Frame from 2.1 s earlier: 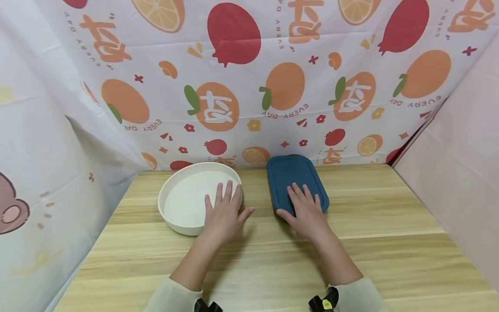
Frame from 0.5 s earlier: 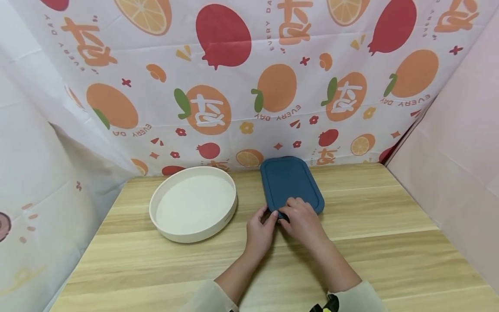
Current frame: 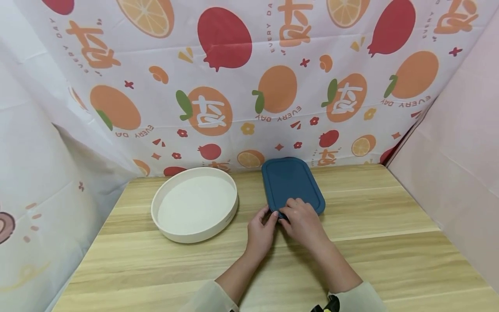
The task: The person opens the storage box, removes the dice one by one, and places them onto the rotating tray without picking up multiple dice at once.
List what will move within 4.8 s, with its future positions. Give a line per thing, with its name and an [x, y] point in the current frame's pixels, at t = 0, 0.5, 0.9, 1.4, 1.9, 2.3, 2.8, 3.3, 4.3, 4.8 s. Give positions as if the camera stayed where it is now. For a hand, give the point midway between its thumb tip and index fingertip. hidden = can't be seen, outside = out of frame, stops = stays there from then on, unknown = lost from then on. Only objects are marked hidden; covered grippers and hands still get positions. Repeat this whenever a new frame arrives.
dark blue box lid: [292, 185] [292, 184] [292, 183] [294, 177] [307, 164] [322, 165] [334, 174] [338, 177] [341, 188] [338, 189]
left hand: [262, 208] [260, 208] [260, 207] [272, 219] stops
right hand: [267, 217] [267, 215] [267, 212] [275, 202] [304, 182] [329, 175] [345, 176] [356, 186] [361, 205] [358, 207]

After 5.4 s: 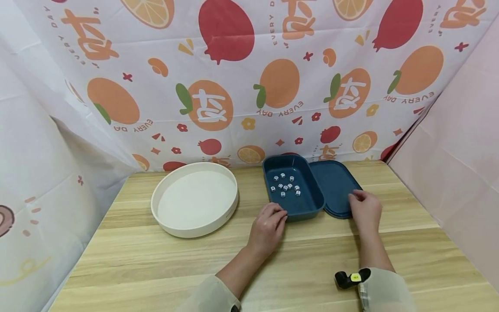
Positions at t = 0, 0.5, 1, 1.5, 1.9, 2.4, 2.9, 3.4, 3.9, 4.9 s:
left hand: [274, 216] [274, 216] [274, 215] [274, 216] [274, 216] [274, 216] [275, 216] [232, 211] [158, 227] [156, 228]
right hand: [340, 193] [310, 191] [308, 191] [308, 191] [308, 191] [309, 191] [309, 191] [310, 190] [310, 192] [279, 190]

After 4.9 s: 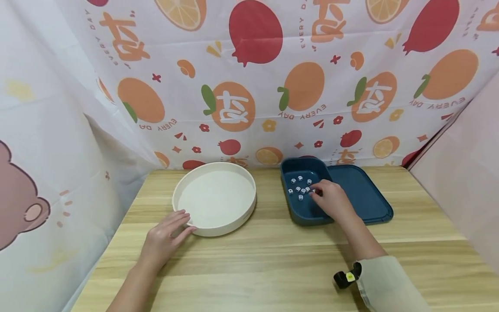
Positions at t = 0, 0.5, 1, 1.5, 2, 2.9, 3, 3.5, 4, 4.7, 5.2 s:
small white die: [300, 197] [300, 197] [299, 197] [299, 197] [293, 182] [233, 201] [233, 203] [232, 204] [229, 212] stops
right hand: [298, 193] [288, 199] [286, 199] [285, 199] [278, 185] [218, 202] [218, 205] [218, 206] [217, 205] [229, 190] [283, 171]

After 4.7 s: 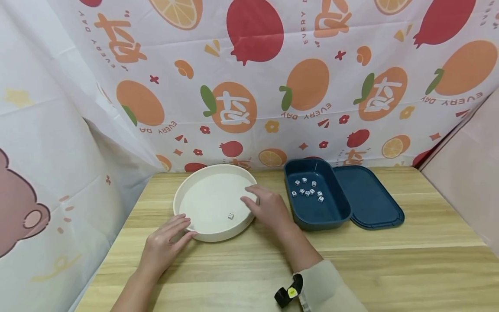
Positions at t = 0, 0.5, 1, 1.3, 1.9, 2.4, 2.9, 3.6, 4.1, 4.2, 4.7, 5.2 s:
small white die: [312, 192] hidden hidden hidden hidden [304, 191] [296, 179] [258, 196] [244, 210] [244, 211] [244, 210] [236, 219]
right hand: [230, 193] [287, 173] [293, 194] [291, 200] [289, 208] [290, 190] [281, 179] [243, 193] [227, 211] stops

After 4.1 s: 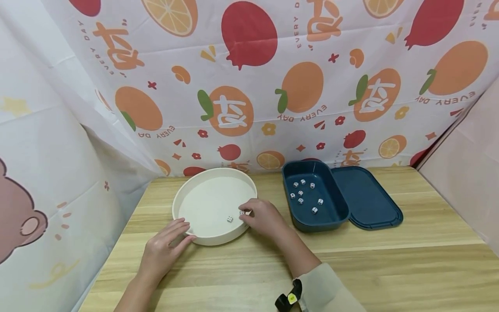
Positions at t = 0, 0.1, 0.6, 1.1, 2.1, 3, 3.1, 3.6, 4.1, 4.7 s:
small white die: [242, 212] [243, 213] [242, 212] [235, 221] stops
right hand: [225, 214] [225, 213] [225, 213] [226, 214] [236, 204] [280, 177] [284, 177] [297, 188] [297, 198] [297, 207]

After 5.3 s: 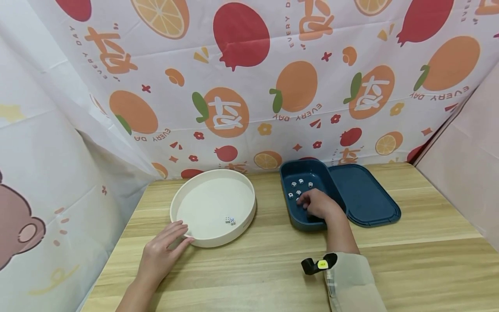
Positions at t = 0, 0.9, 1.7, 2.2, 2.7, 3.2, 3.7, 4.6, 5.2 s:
small white die: hidden [301, 193] [298, 178] [265, 185] [233, 214] [230, 220] stops
right hand: [290, 208] [286, 197] [282, 178] [249, 187] [216, 216] [212, 223] [213, 222] [228, 206] [269, 179]

